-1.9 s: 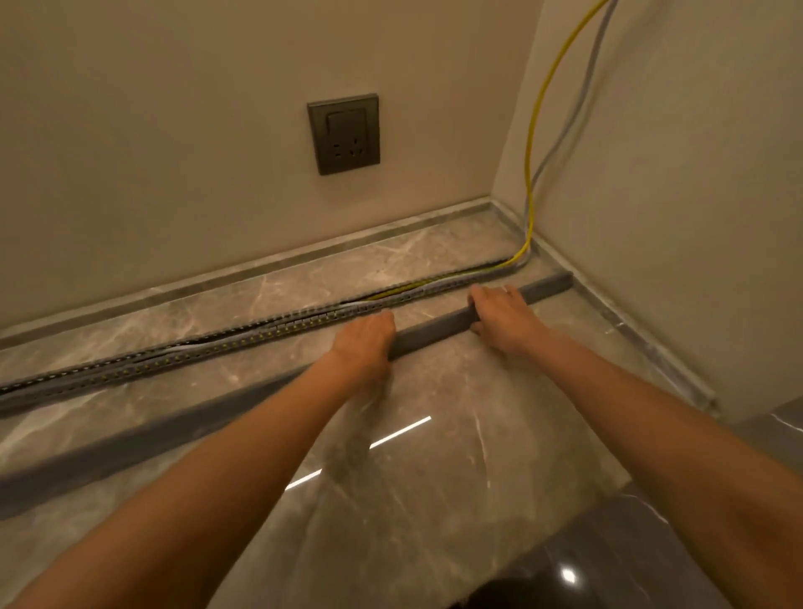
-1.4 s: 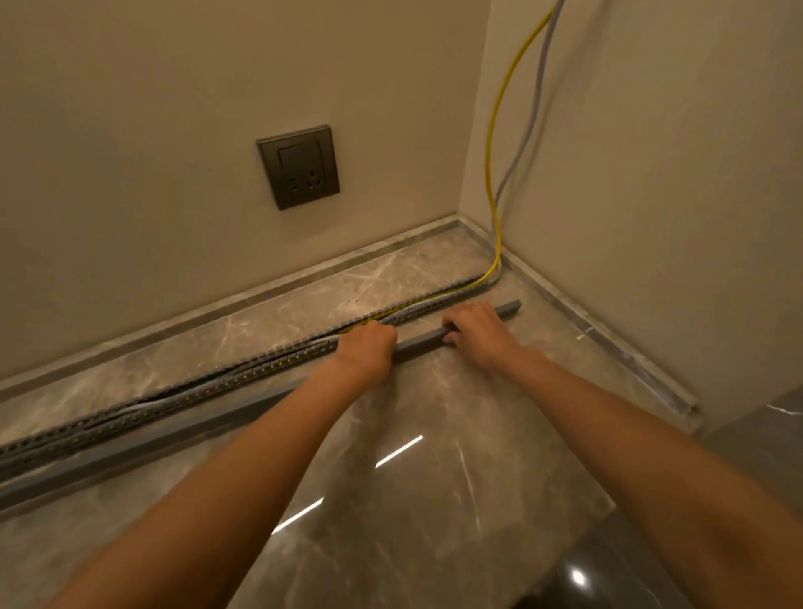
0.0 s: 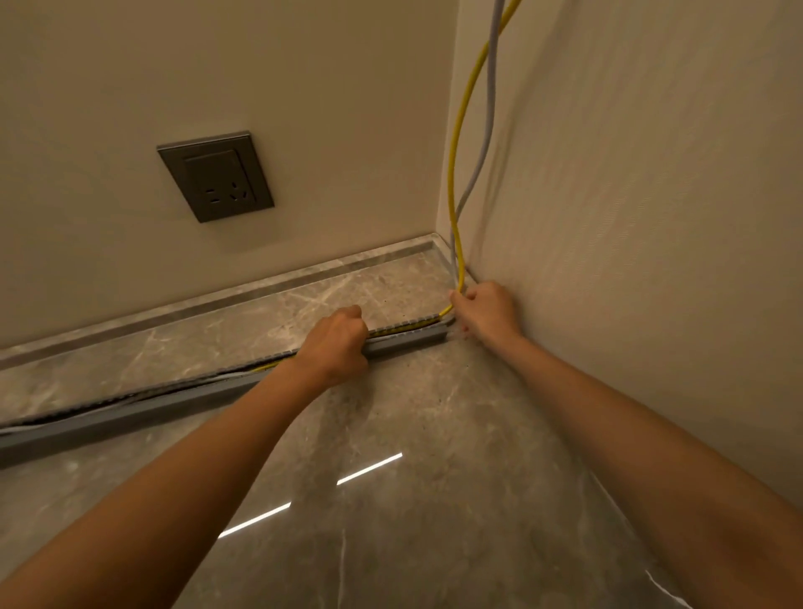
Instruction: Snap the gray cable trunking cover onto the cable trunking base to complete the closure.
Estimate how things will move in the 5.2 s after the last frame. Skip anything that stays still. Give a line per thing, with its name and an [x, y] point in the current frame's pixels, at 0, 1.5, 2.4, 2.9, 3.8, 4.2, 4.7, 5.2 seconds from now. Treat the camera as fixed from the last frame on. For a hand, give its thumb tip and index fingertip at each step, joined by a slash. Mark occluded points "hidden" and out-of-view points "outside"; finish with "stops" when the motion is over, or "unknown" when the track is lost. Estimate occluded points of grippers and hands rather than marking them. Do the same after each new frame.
gray cable trunking cover: [201, 397] [218, 400] [225, 388] [232, 362] [234, 374] stops
gray slotted cable trunking base: [201, 380] [216, 380] [219, 376] [226, 382] [226, 369] stops
left hand: [361, 350]/[356, 337] [385, 347]/[380, 334] [392, 345]/[394, 323] [382, 326]/[385, 310] [390, 334]/[382, 318] [388, 333]/[378, 325] [385, 331]/[377, 324] [387, 331]/[383, 319]
right hand: [451, 294]/[458, 320] [430, 346]/[427, 327] [428, 340]/[424, 313] [424, 324]/[416, 303] [428, 331]/[431, 315] [421, 331]/[432, 321] [422, 324]/[427, 317] [422, 332]/[428, 313]

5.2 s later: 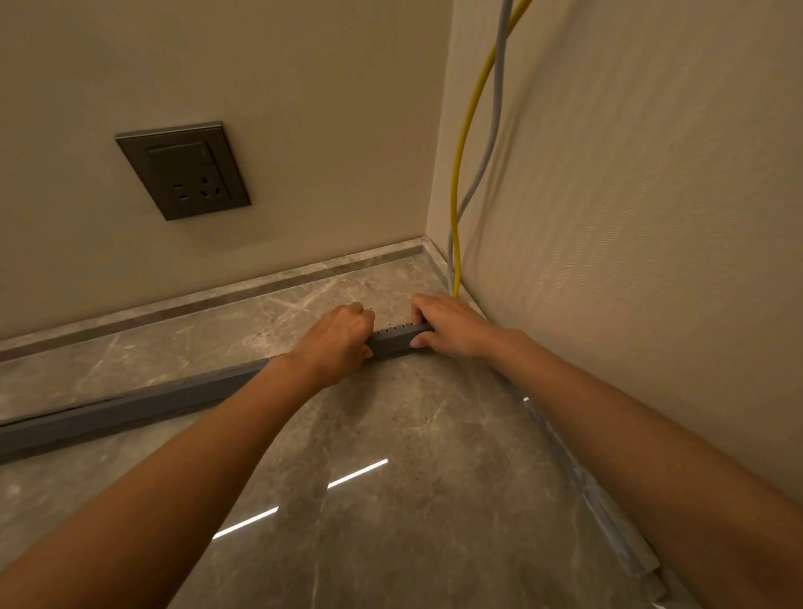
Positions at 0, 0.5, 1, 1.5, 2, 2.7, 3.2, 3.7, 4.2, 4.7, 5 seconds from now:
gray cable trunking cover: [201, 394] [204, 397] [207, 398] [168, 408] [165, 406] [104, 418] [105, 402] [103, 386] [97, 384] [1, 408] [8, 409]
gray slotted cable trunking base: [201, 378] [204, 378] [207, 379] [168, 388] [164, 386] [102, 397] [98, 421] [104, 403] [98, 399] [5, 422] [11, 422]
left hand: [371, 342]/[368, 329] [374, 343]/[368, 326] [374, 345]/[371, 335] [343, 367]/[333, 347] [320, 362]/[313, 347] [271, 363]/[269, 350] [266, 347]/[266, 353] [244, 392]/[242, 360] [254, 356]/[251, 346] [144, 388]/[144, 370] [142, 391]/[142, 371]
right hand: [408, 343]/[416, 323] [408, 345]/[402, 329] [410, 343]/[405, 329] [406, 350]/[404, 331] [343, 361]/[344, 343] [311, 360]/[319, 351] [300, 357]/[304, 335] [308, 348]/[306, 332] [307, 340]/[303, 329] [271, 352]/[267, 340] [201, 373]/[194, 356]

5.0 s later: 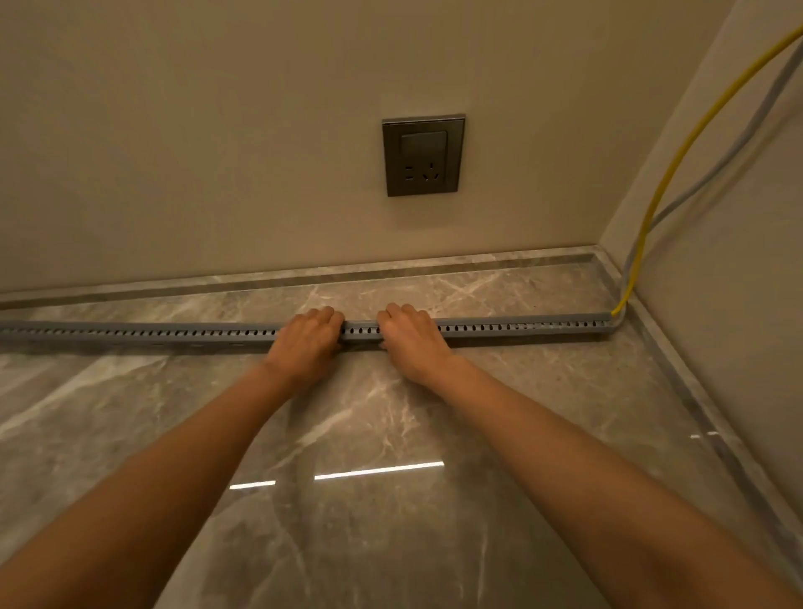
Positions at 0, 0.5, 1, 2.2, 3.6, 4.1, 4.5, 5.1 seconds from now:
gray cable trunking cover: [257, 326] [242, 332] [236, 342] [276, 359] [236, 355] [233, 355] [195, 356] [183, 354]
gray slotted cable trunking base: [257, 337] [240, 342] [215, 357] [277, 344] [238, 341] [235, 341] [197, 342] [185, 340]
left hand: [341, 336]/[339, 320] [335, 343]/[338, 328] [328, 367]/[322, 339] [261, 359]/[265, 339] [217, 368]/[224, 346] [218, 360]/[221, 339] [169, 358]/[174, 342] [158, 353]/[167, 338]
right hand: [387, 332]/[381, 316] [384, 341]/[378, 324] [373, 377]/[383, 350] [308, 358]/[323, 339] [253, 360]/[272, 345] [252, 358]/[266, 335] [193, 354]/[212, 346] [189, 353]/[207, 344]

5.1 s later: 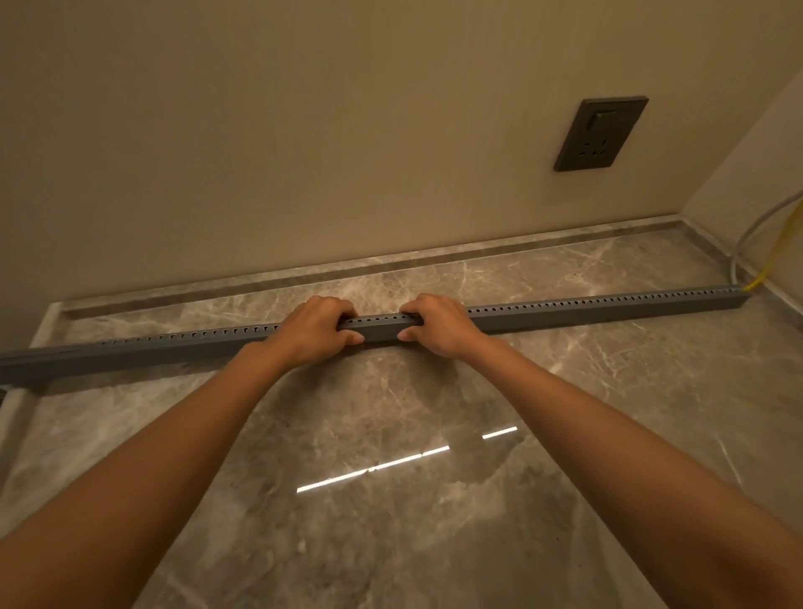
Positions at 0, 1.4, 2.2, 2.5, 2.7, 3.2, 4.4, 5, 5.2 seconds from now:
gray cable trunking cover: [383, 333] [393, 332] [372, 339] [371, 338] [371, 337] [360, 338] [280, 339] [276, 341] [284, 338]
gray slotted cable trunking base: [383, 319] [392, 318] [372, 323] [371, 322] [371, 321] [359, 322] [278, 324] [274, 326] [282, 324]
left hand: [362, 334]/[356, 320] [241, 346]/[237, 332] [207, 356]/[205, 344] [201, 350]/[197, 340] [206, 348]/[195, 341] [162, 347]/[170, 332] [17, 365]/[23, 344] [12, 374]/[14, 356] [17, 371]/[13, 356]
right hand: [396, 329]/[400, 321] [269, 342]/[281, 332] [254, 350]/[269, 341] [240, 351]/[253, 340] [245, 353]/[253, 349] [190, 349]/[209, 341] [70, 355]/[101, 340] [101, 359]/[114, 336] [110, 356]/[123, 332]

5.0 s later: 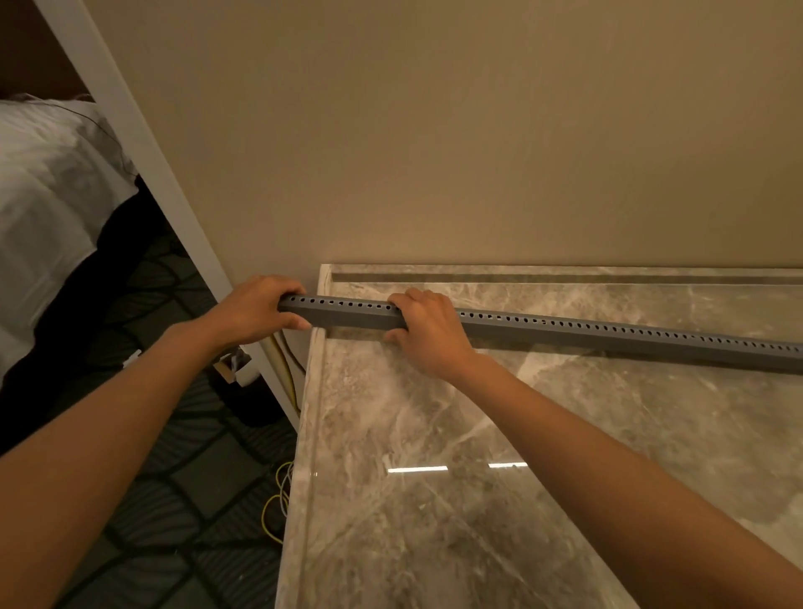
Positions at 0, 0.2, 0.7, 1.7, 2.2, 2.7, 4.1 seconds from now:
gray cable trunking cover: [552, 338] [558, 336] [583, 340] [591, 342] [672, 331] [688, 317] [659, 280]
gray slotted cable trunking base: [552, 323] [558, 323] [584, 325] [594, 327] [670, 343] [687, 329] [658, 292]
left hand: [309, 323]/[306, 307] [312, 321]/[305, 307] [408, 328]/[400, 305] [550, 337]/[569, 308] [610, 322]/[601, 314] [630, 320]/[618, 300] [606, 287]/[599, 269]
right hand: [386, 325]/[390, 305] [391, 323]/[395, 302] [440, 335]/[452, 317] [598, 345]/[599, 311] [762, 352]/[762, 328] [781, 337]/[777, 323] [760, 288]/[753, 285]

